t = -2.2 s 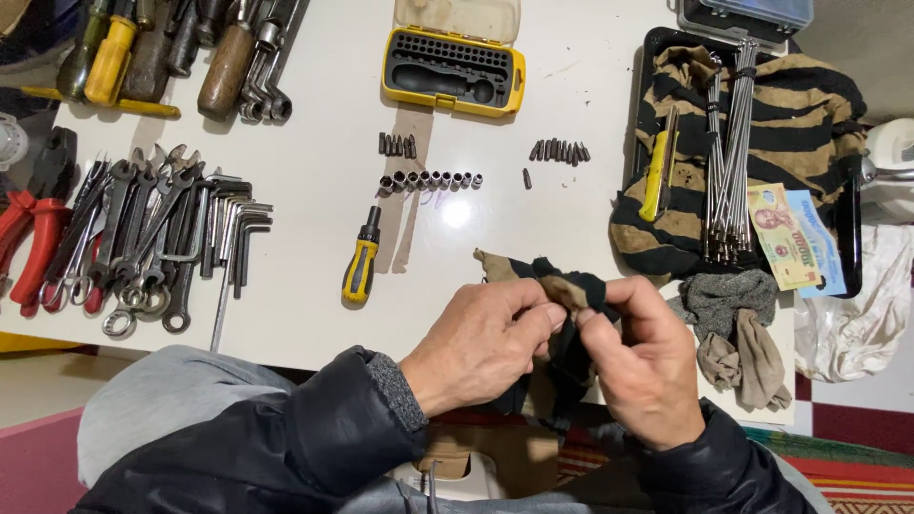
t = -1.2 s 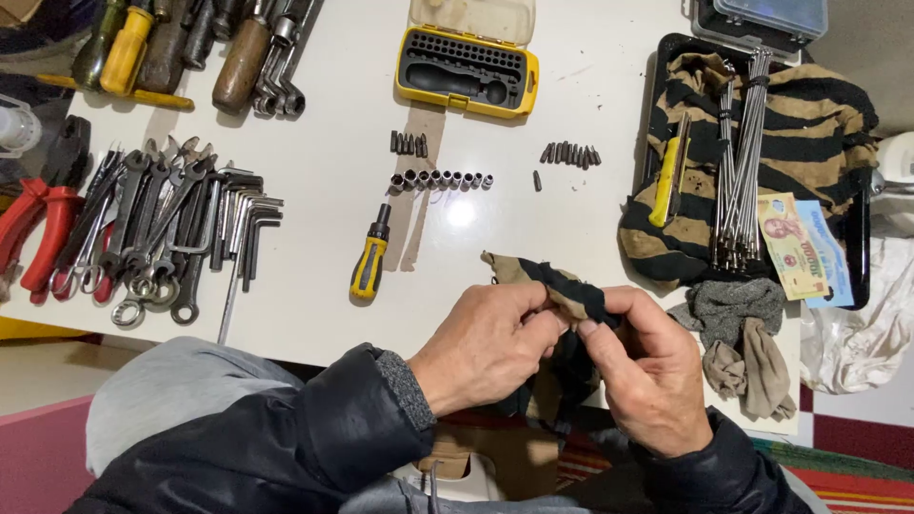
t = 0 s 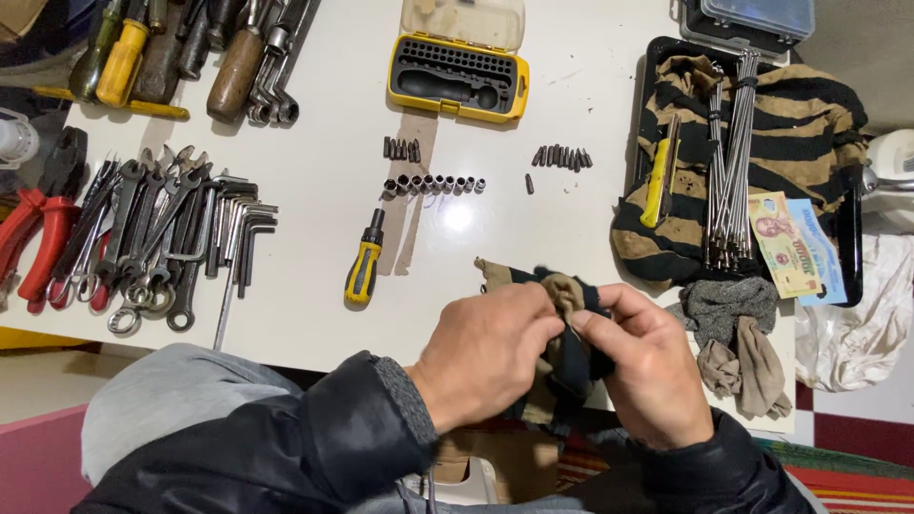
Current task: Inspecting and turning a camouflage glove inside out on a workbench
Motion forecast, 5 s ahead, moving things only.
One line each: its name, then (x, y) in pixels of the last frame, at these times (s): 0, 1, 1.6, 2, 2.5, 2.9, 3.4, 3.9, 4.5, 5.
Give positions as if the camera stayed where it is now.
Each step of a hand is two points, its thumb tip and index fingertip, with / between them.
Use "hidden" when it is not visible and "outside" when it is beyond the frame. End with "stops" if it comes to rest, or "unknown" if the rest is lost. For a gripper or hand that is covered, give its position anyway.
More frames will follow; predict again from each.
black and tan striped cloth: (560, 331) (558, 326) (564, 328) (574, 327) (580, 319) (574, 336) (572, 334) stops
left hand: (557, 319)/(540, 331) (551, 319)/(550, 353) (550, 311)/(550, 327) (552, 312)/(550, 326) (555, 311)/(553, 328) (564, 321)/(562, 336) (562, 323)/(554, 340) (561, 322)/(544, 344) (564, 317)/(557, 337) (565, 317)/(559, 335)
right hand: (576, 317)/(573, 306) (578, 332)/(573, 318) (596, 311)/(586, 282) (620, 289)/(629, 268) (632, 283)/(641, 267) (596, 305)/(597, 296) (593, 308)/(598, 296) (580, 313)/(583, 302) (607, 307)/(618, 292) (600, 311)/(607, 294)

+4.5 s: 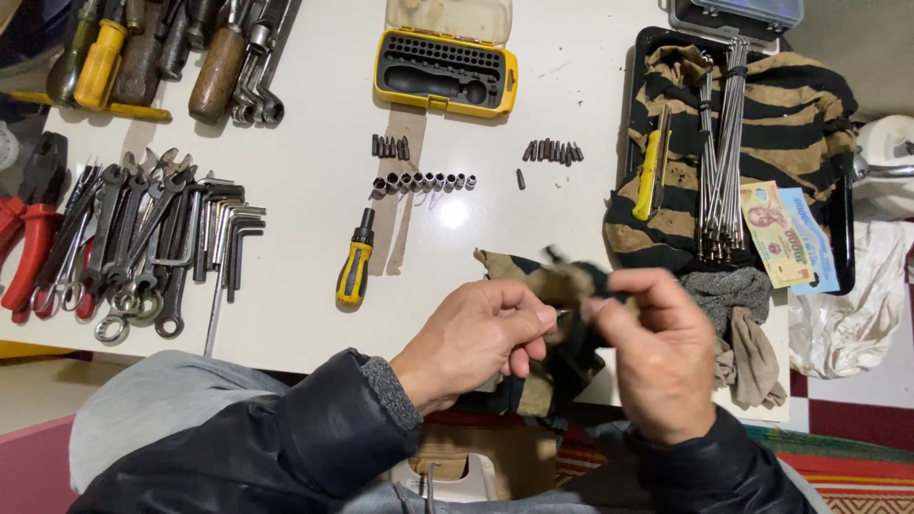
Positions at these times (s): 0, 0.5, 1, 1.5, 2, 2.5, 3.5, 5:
black and tan striped cloth: (566, 326) (560, 325) (560, 327) (551, 322) (547, 321) (548, 327) (560, 329) (555, 320)
left hand: (553, 314)/(547, 335) (554, 314)/(548, 333) (552, 309)/(546, 336) (542, 311)/(532, 338) (529, 308)/(554, 313) (537, 311)/(522, 330) (548, 317)/(536, 331) (539, 297)/(530, 318)
right hand: (596, 303)/(606, 287) (589, 306)/(595, 290) (578, 308)/(586, 296) (565, 317)/(553, 316) (564, 311)/(554, 282) (560, 309)/(553, 321) (574, 307)/(576, 333) (573, 304)/(567, 301)

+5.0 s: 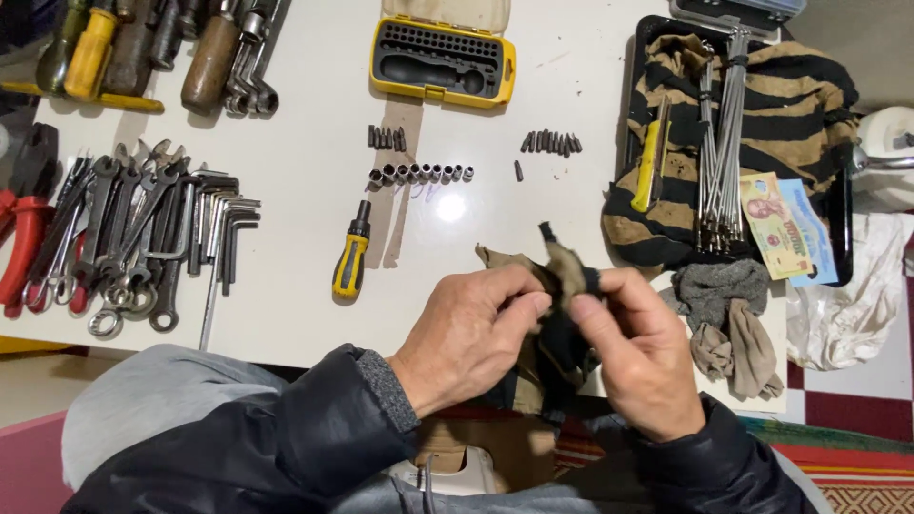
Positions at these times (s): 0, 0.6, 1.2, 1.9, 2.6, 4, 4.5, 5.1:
left hand: (544, 297)/(535, 318) (549, 307)/(532, 325) (530, 297)/(539, 309) (531, 301)/(547, 284) (536, 307)/(550, 297) (547, 310)/(550, 310) (551, 311)/(550, 322) (549, 308)/(559, 305)
right hand: (578, 304)/(573, 301) (573, 310)/(571, 297) (553, 321)/(555, 318) (558, 321)/(549, 296) (593, 295)/(594, 278) (589, 306)/(587, 285) (579, 304)/(581, 284) (601, 295)/(602, 277)

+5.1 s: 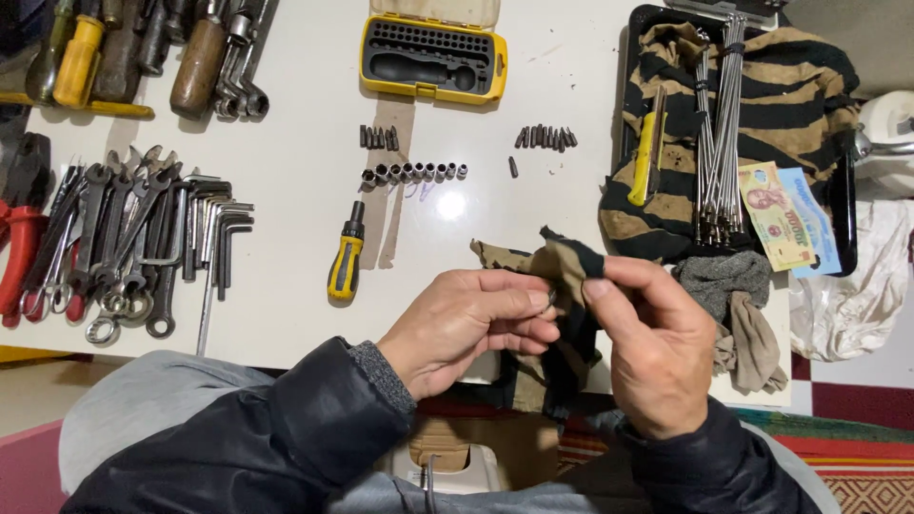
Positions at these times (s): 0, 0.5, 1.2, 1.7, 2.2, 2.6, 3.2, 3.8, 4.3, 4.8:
black and tan striped cloth: (568, 314) (561, 310) (543, 300) (541, 302) (544, 303) (536, 301) (562, 317) stops
left hand: (542, 300)/(552, 296) (547, 302)/(553, 308) (546, 318)/(559, 315) (543, 313)/(556, 305) (542, 313)/(558, 295) (542, 324)/(543, 320) (547, 323)/(554, 312) (538, 307)/(546, 292) (540, 308)/(549, 305) (548, 314)/(554, 313)
right hand: (594, 285)/(595, 267) (576, 292)/(577, 276) (568, 298)/(565, 286) (560, 296)/(559, 280) (565, 294)/(563, 286) (557, 307)/(553, 291) (578, 292)/(580, 271) (597, 284)/(603, 260) (584, 289)/(586, 270) (581, 287)/(584, 270)

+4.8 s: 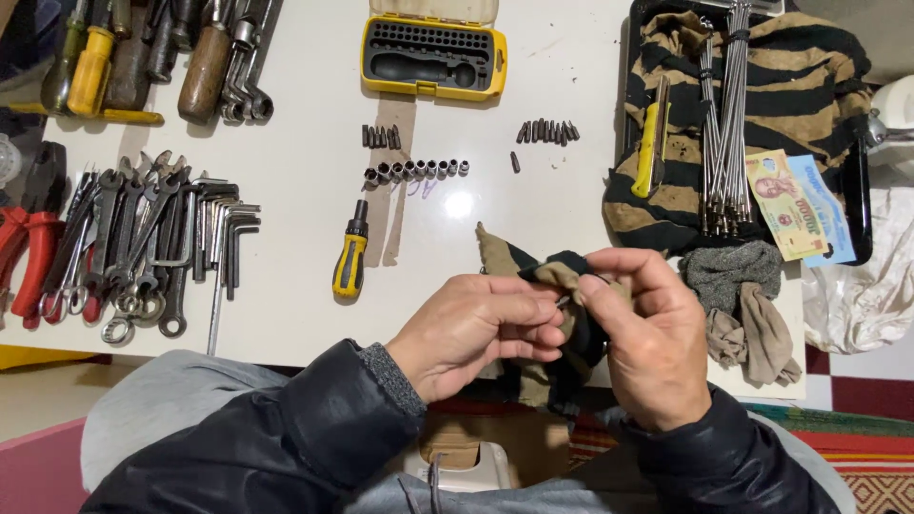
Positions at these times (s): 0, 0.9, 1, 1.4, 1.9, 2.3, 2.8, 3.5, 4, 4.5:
black and tan striped cloth: (568, 311) (565, 312) (554, 307) (550, 303) (560, 301) (565, 302) (568, 296) (544, 293) stops
small metal screwdriver bit: (561, 301) hidden hidden hidden (541, 295) (549, 295) (553, 299) hidden hidden hidden
left hand: (553, 310)/(560, 309) (546, 313)/(563, 289) (540, 321)/(551, 302) (536, 313)/(556, 292) (533, 303)/(546, 283) (539, 303)/(550, 291) (544, 305)/(552, 301) (538, 305)/(557, 301) (540, 311)/(537, 315) (523, 317)/(532, 316)
right hand: (587, 282)/(589, 265) (591, 302)/(586, 284) (570, 310)/(564, 299) (574, 307)/(567, 288) (581, 285)/(575, 265) (585, 278)/(587, 261) (592, 277)/(591, 259) (567, 294)/(551, 283) (563, 301)/(560, 290) (560, 316)/(553, 304)

